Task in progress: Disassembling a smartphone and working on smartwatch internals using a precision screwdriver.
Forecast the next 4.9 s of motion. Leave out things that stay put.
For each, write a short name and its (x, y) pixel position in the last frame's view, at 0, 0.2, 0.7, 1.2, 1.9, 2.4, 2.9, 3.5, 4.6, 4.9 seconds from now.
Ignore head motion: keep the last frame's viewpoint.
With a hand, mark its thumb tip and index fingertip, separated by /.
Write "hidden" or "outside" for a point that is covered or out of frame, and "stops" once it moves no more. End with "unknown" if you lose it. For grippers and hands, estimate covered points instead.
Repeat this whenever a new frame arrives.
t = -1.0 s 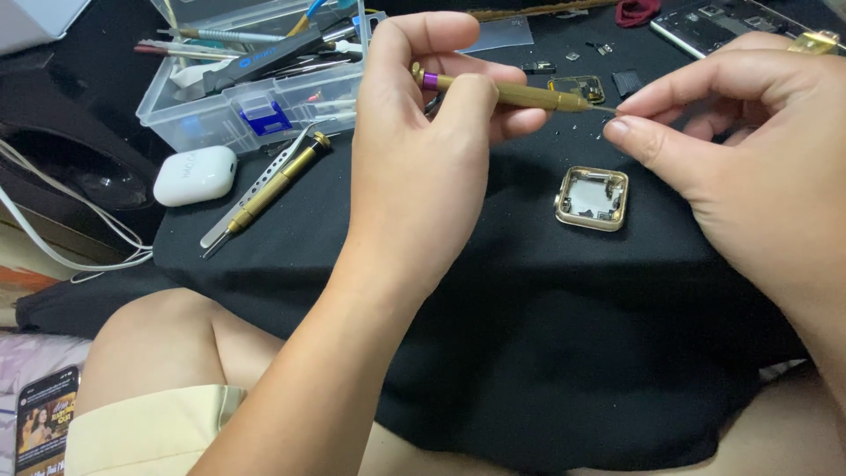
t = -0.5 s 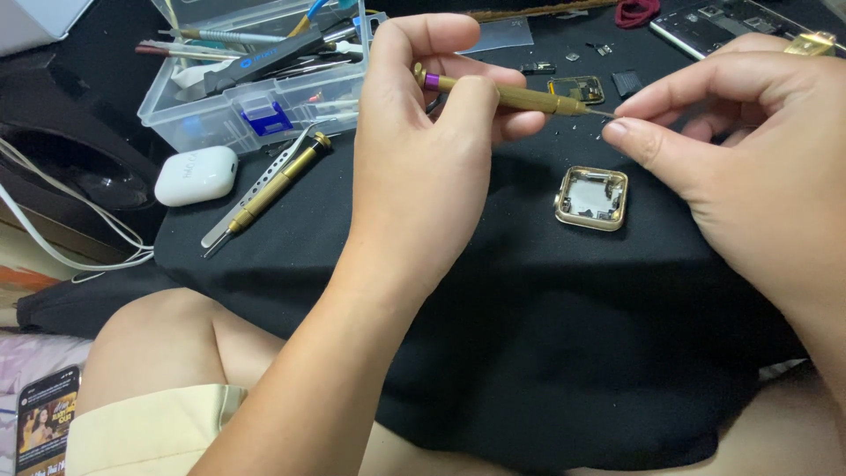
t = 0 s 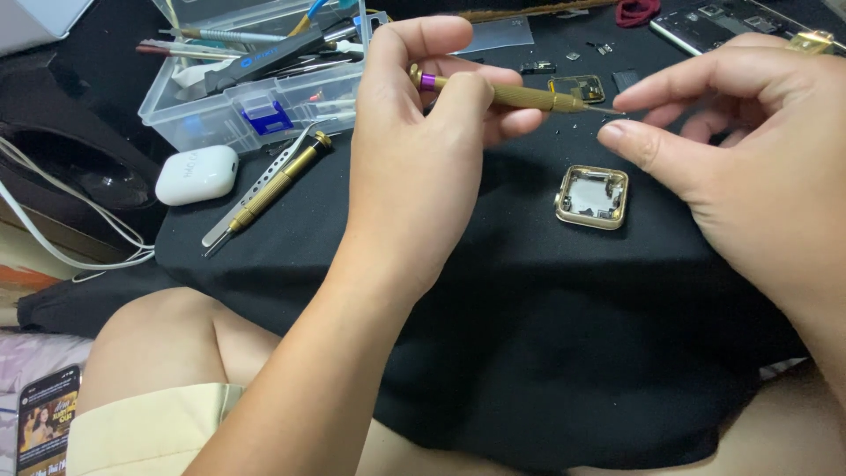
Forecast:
gold precision screwdriver with purple band: (509, 95) (498, 96) (432, 92) (485, 89) (545, 79) (535, 87) (530, 90) (525, 92) (525, 93) (512, 89)
left hand: (470, 79)/(462, 30) (465, 78)/(453, 32) (414, 84)/(396, 43) (463, 77)/(450, 36) (535, 70)/(527, 29) (514, 78)/(511, 43) (514, 79)/(507, 48) (505, 80)/(498, 48) (510, 82)/(499, 46) (493, 73)/(470, 31)
right hand: (614, 136)/(631, 98) (620, 131)/(631, 110) (619, 142)/(607, 114) (704, 86)/(696, 69) (669, 123)/(671, 82) (645, 140)/(650, 95) (633, 138)/(645, 112) (632, 138)/(645, 114) (627, 141)/(647, 119) (643, 170)/(651, 114)

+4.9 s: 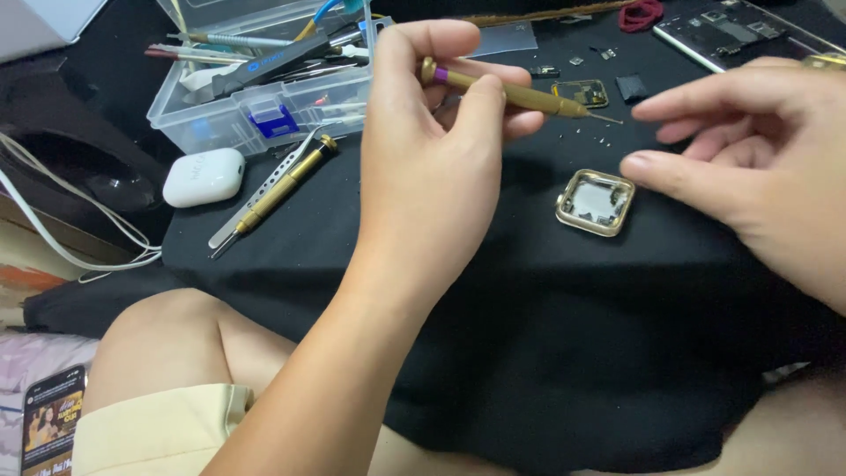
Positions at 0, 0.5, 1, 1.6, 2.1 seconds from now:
gold precision screwdriver with purple band: (513, 94) (454, 101) (522, 93) (531, 77) (574, 53)
left hand: (494, 79)/(471, 37) (442, 82)/(384, 23) (530, 63)/(471, 16) (547, 71)/(501, 4) (590, 47)/(571, 37)
right hand: (643, 173)/(651, 118) (582, 235)/(611, 186) (590, 226)/(599, 194) stops

